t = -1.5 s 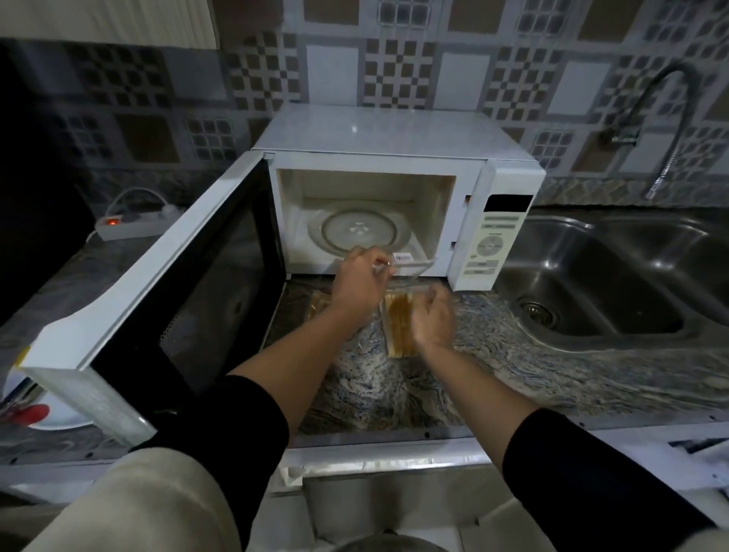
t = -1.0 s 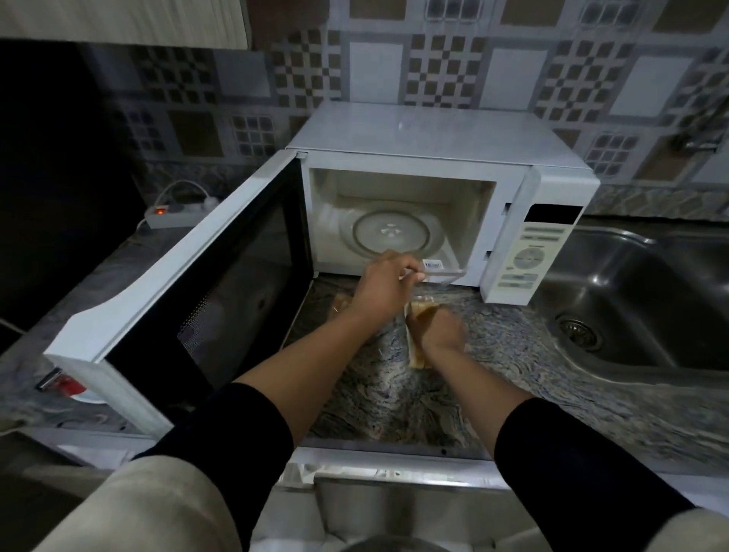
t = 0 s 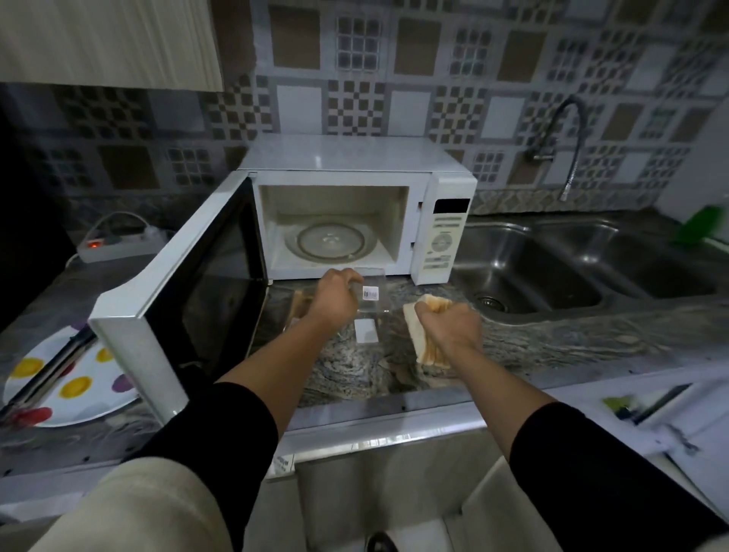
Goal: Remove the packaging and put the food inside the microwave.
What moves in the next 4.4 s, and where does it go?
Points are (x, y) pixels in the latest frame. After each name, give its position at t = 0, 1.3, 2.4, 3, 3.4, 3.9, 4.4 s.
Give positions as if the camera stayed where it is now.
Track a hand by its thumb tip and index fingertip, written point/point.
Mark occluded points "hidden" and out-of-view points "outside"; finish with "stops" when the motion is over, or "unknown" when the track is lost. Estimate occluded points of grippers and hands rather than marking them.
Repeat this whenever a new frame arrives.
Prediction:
triangular sandwich: (428, 335) (356, 234) (345, 243) (351, 235) stops
triangular sandwich: (298, 307) (298, 307) (298, 307) (291, 325) (305, 314) (306, 314) (300, 318)
clear plastic sandwich container: (298, 307) (298, 307) (298, 307) (291, 325) (303, 319) (305, 320) (295, 304)
left hand: (344, 290)/(358, 280) (326, 170)/(325, 160) (323, 175)/(320, 161) (281, 328)/(275, 329) (292, 349)/(282, 346) (305, 345)/(289, 342) (286, 307)/(256, 276)
right hand: (419, 301)/(437, 321) (348, 210)/(361, 223) (343, 207)/(359, 208) (295, 319)/(294, 315) (311, 347)/(308, 348) (315, 350)/(309, 345) (305, 279)/(301, 283)

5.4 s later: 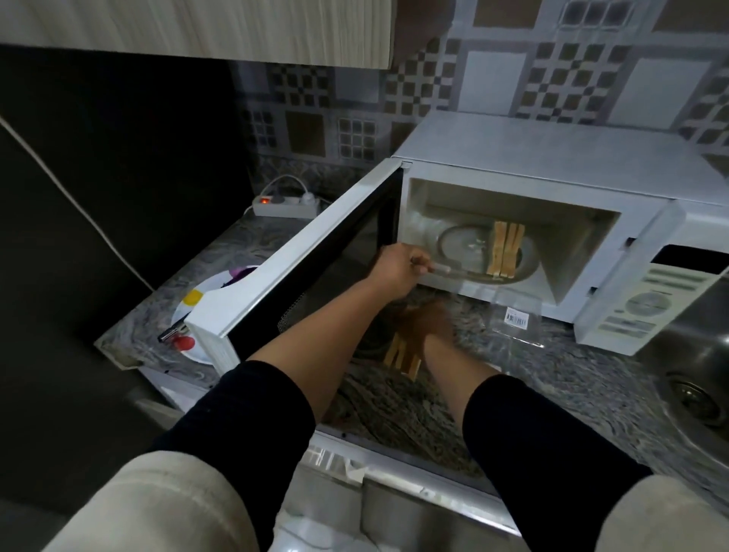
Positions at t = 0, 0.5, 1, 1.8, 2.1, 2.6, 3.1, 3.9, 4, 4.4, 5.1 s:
triangular sandwich: (406, 348) (405, 343) (449, 369) (480, 279) (473, 255) (466, 250) (467, 250) (466, 243) stops
clear plastic sandwich container: (513, 330) (513, 330) (513, 330) (513, 330) (513, 330) (513, 330) (513, 330) (513, 330) (513, 330) (513, 330) (502, 373)
clear plastic sandwich container: (431, 298) (429, 297) (418, 326) (422, 341) (422, 341) (422, 341) (422, 341) (417, 352) (417, 353) (419, 365) (409, 355)
left hand: (421, 265)/(427, 267) (413, 280)/(422, 283) (402, 289)/(412, 289) (435, 183)/(457, 154) (467, 171)/(472, 150) (461, 173)/(467, 160) (467, 171)/(469, 158) unknown
right hand: (393, 305)/(418, 308) (432, 303)/(429, 314) (432, 323)/(458, 341) (476, 239)/(492, 258) (465, 209)/(476, 231) (458, 203)/(464, 205) (468, 215)/(479, 214) unknown

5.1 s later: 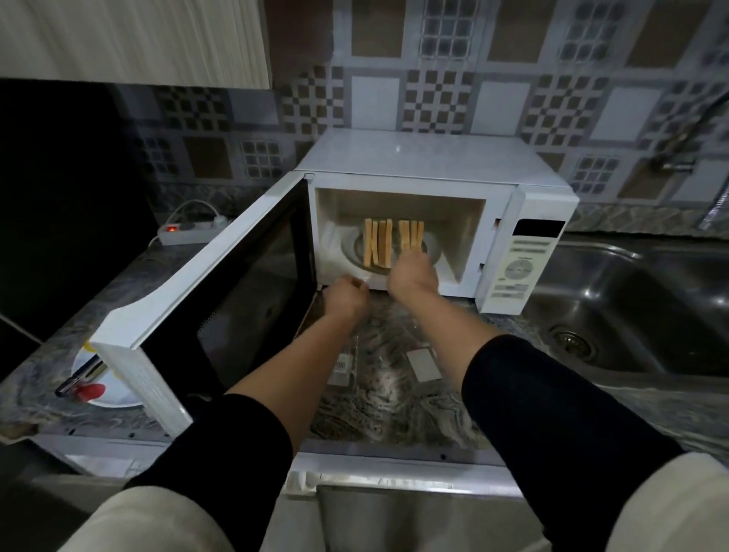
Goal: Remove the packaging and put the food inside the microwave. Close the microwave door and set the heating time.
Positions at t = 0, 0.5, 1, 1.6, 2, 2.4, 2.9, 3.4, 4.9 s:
clear plastic sandwich container: (421, 347) (428, 335) (425, 332) (424, 337) (426, 332) (424, 331) (427, 337) (422, 267) (451, 149)
clear plastic sandwich container: (341, 359) (341, 359) (341, 359) (341, 359) (341, 359) (352, 323) (347, 345) (355, 260) (398, 145)
left hand: (361, 284)/(362, 291) (404, 320)/(397, 314) (405, 336)/(404, 336) (403, 336)/(403, 341) (395, 303)/(393, 308) (392, 318)/(349, 294) (370, 325)/(329, 309) (375, 270)/(333, 239) (416, 125)/(376, 105)
right hand: (409, 261)/(406, 262) (444, 318)/(443, 317) (445, 331)/(446, 331) (445, 331)/(447, 334) (430, 278)/(442, 292) (390, 306)/(422, 283) (401, 326)/(429, 291) (406, 266)/(450, 235) (436, 125)/(472, 102)

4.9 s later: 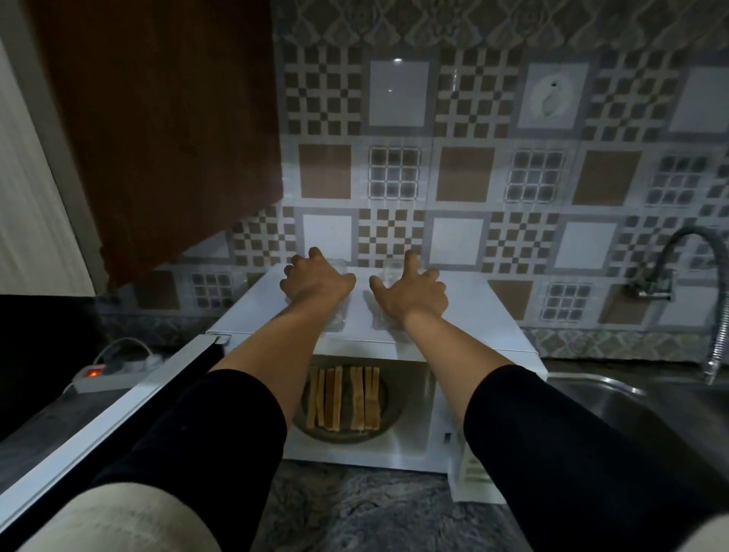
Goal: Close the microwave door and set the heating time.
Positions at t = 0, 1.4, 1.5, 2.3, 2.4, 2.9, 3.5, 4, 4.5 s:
white microwave door with dark window: (108, 450) outside outside (317, 472) (324, 458) (331, 426) (327, 418) (330, 413) (330, 413)
left hand: (353, 273)/(311, 252) (58, 404)/(116, 434) (65, 405)/(124, 435) (323, 435)/(297, 386) (343, 420)/(322, 367) (388, 403)/(366, 328) (379, 380)/(367, 321) (376, 374)/(363, 326) (363, 371)/(363, 321)
right hand: (375, 275)/(414, 249) outside/(20, 529) outside/(35, 549) (385, 470)/(379, 422) (411, 440)/(399, 403) (416, 380)/(448, 332) (415, 379)/(432, 327) (415, 370)/(431, 331) (418, 362)/(430, 334)

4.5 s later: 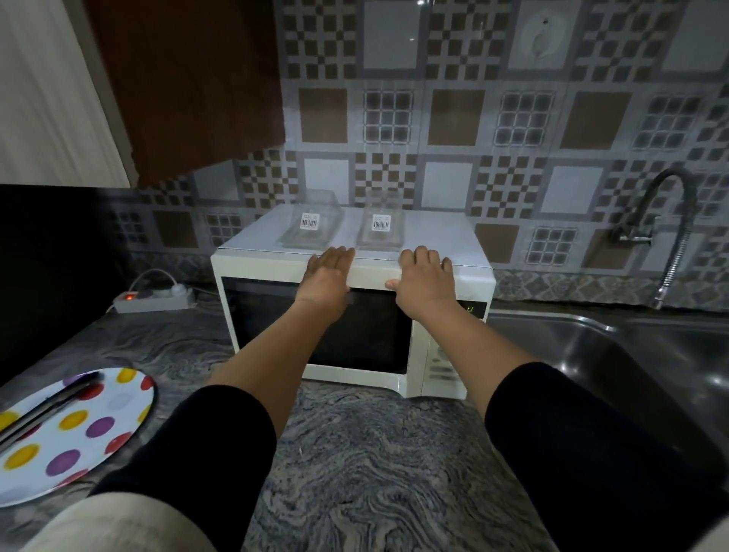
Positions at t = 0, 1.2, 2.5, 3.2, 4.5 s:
left hand: (345, 282)/(346, 242) (311, 350)/(307, 310) (345, 442)/(333, 397) (345, 446)/(331, 397) (288, 470)/(290, 443)
right hand: (390, 275)/(404, 255) (382, 346)/(405, 324) (447, 372)/(467, 377) (446, 358)/(460, 373) (357, 485)/(376, 458)

